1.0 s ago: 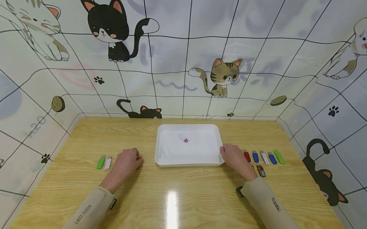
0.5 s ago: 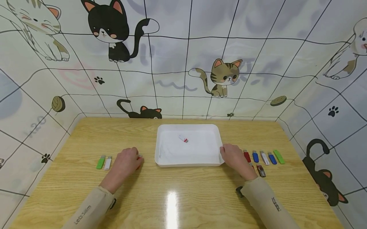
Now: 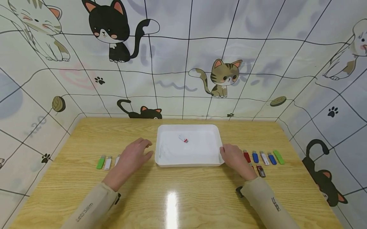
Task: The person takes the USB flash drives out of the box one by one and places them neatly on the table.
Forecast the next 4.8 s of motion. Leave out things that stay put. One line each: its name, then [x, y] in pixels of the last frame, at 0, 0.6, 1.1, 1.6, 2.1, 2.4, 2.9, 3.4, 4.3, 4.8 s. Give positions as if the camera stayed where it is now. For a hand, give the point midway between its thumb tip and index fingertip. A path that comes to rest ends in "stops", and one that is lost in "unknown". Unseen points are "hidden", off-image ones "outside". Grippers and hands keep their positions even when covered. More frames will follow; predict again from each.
white and red USB flash drive: [183, 139] [183, 139] [183, 139] [183, 139] [183, 139] [185, 140] [186, 142] [185, 141] [177, 138] [168, 139]
left hand: [154, 149] [172, 147] [180, 144] [186, 141] [190, 140] [189, 141] [186, 143] [185, 141] [178, 140] [171, 143]

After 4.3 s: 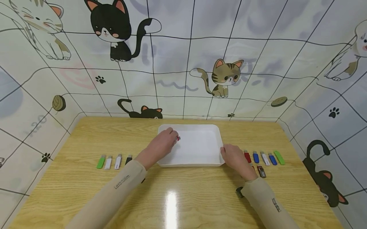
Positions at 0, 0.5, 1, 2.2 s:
white and red USB flash drive: [178, 138] [169, 139] [152, 139] [147, 159]
left hand: [179, 140] [172, 142] [155, 141] [149, 162]

